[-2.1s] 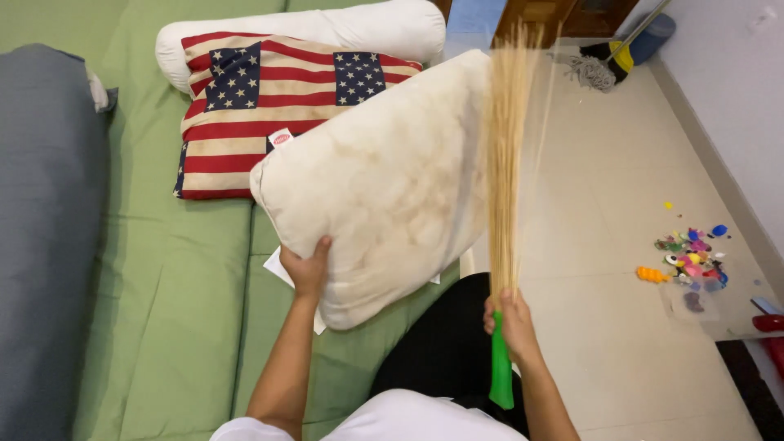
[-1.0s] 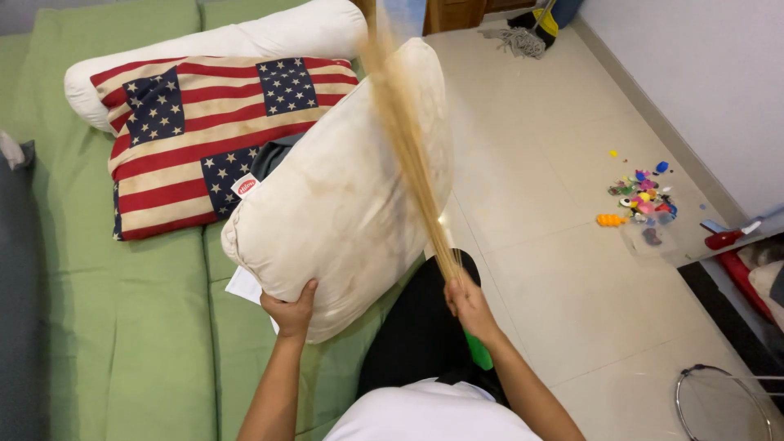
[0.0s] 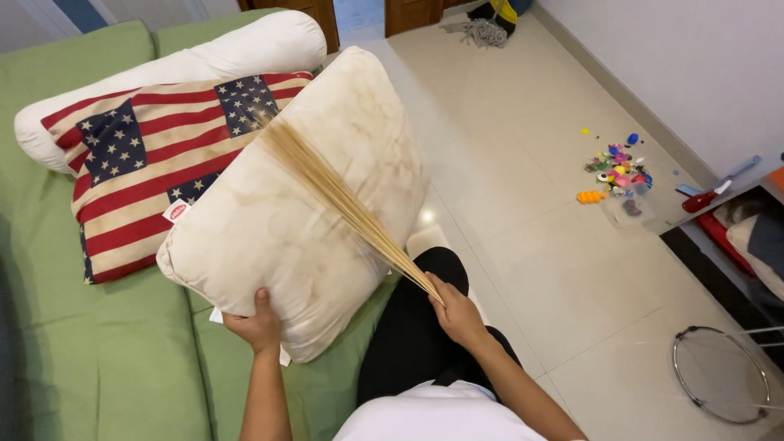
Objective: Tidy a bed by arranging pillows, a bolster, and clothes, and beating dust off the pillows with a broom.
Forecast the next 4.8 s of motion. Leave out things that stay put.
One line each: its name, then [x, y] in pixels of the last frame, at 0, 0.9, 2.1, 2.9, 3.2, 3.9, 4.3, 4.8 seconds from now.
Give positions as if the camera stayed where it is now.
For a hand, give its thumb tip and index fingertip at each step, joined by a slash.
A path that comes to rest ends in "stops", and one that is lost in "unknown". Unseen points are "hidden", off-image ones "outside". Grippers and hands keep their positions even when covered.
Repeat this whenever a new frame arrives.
stained cream pillow: [300, 208] [311, 206] [313, 194] [311, 197] [312, 200] [287, 167] [283, 171] [293, 203]
stick broom with green handle: [374, 235] [442, 206] [359, 299] [427, 195] [370, 249] [420, 224] [383, 240] [519, 179]
left hand: [262, 288]/[235, 280] [226, 260]/[216, 263] [297, 328]/[285, 332] [296, 328]/[287, 326] [300, 336]/[297, 350] [209, 238]/[230, 198] [161, 258]/[180, 215] [180, 338]/[165, 335]
right hand: [439, 285]/[440, 265] [477, 268]/[472, 257] [427, 309]/[421, 290] [461, 246]/[463, 247] [442, 291]/[439, 276] [467, 301]/[463, 296] [460, 302]/[455, 290] [505, 274]/[496, 266]

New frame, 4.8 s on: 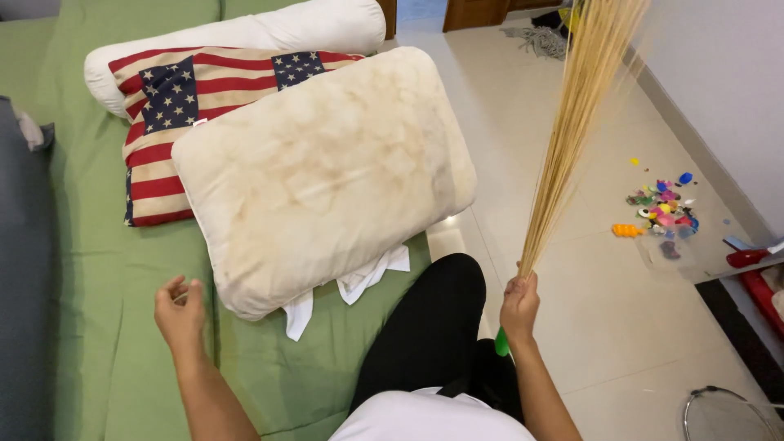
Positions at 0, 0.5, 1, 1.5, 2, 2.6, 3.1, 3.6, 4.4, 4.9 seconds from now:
stained cream pillow: [325, 175] [327, 180] [328, 88] [278, 116] [308, 156] [319, 168] [328, 172] [320, 168] [362, 166] [392, 157]
stick broom with green handle: [554, 184] [505, 251] [542, 248] [524, 230] [382, 210] [479, 199] [450, 195] [393, 211] [501, 153] [436, 178]
left hand: [202, 284]/[189, 278] [223, 159]/[203, 183] outside [287, 202]/[275, 189] [341, 299]/[328, 301] [377, 285]/[376, 292] [388, 291]/[387, 290] [201, 254]/[190, 268] [389, 293]/[380, 273] [439, 306]/[433, 289]
right hand: [522, 277]/[514, 267] [512, 294]/[498, 294] [550, 300]/[528, 300] [535, 278]/[515, 279] [449, 269]/[446, 250] [478, 257]/[474, 252] [465, 270]/[461, 258] [456, 289]/[452, 284] [477, 227]/[474, 224] [505, 241]/[506, 216]

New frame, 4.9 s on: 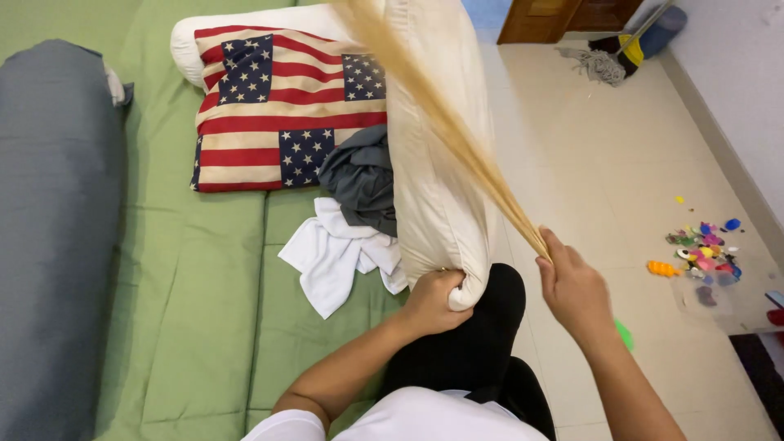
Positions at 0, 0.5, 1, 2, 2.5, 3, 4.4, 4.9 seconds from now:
stained cream pillow: [441, 153] [478, 154] [479, 155] [379, 158] [381, 164] [384, 159] [348, 143] [336, 160]
stick broom with green handle: [488, 178] [597, 187] [658, 218] [502, 205] [512, 212] [531, 221] [353, 285] [531, 208]
left hand: [472, 302]/[468, 285] [490, 305]/[489, 290] [484, 302]/[480, 286] [308, 241]/[262, 230] [309, 219]/[291, 206] [305, 208]/[288, 223] [334, 248]/[334, 239] [312, 273]/[316, 276]
right hand: [549, 249]/[552, 225] [612, 282]/[617, 260] [615, 285]/[606, 286] [523, 291]/[520, 285] [527, 271]/[525, 273] [526, 275]/[517, 283] [462, 327]/[449, 324] [523, 284]/[514, 284]

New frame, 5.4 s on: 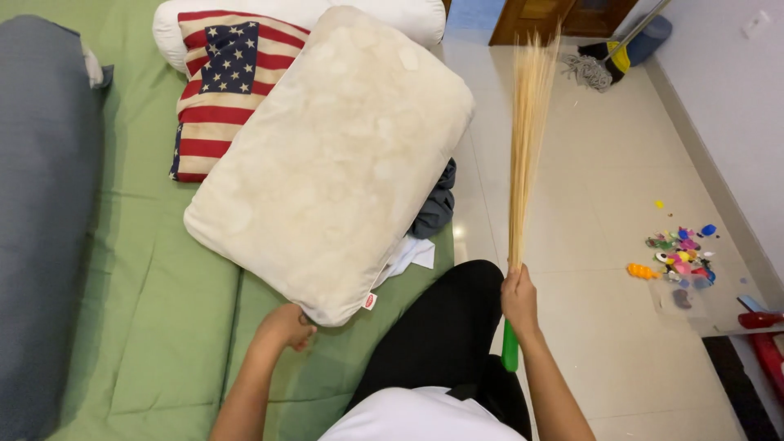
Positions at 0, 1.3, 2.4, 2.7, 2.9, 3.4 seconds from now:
stained cream pillow: [333, 165] [357, 196] [251, 220] [255, 236] [261, 238] [290, 246]
stick broom with green handle: [518, 202] [517, 179] [457, 174] [357, 138] [289, 99] [289, 99]
left hand: [314, 323]/[303, 329] [317, 271]/[292, 256] [204, 301]/[182, 288] [191, 312]/[175, 302] [192, 312]/[179, 301] [253, 319]/[242, 296]
right hand: [507, 269]/[501, 272] [516, 254]/[514, 256] [461, 235]/[464, 227] [384, 176]/[403, 146] [366, 209]/[370, 199] [390, 187]/[392, 170]

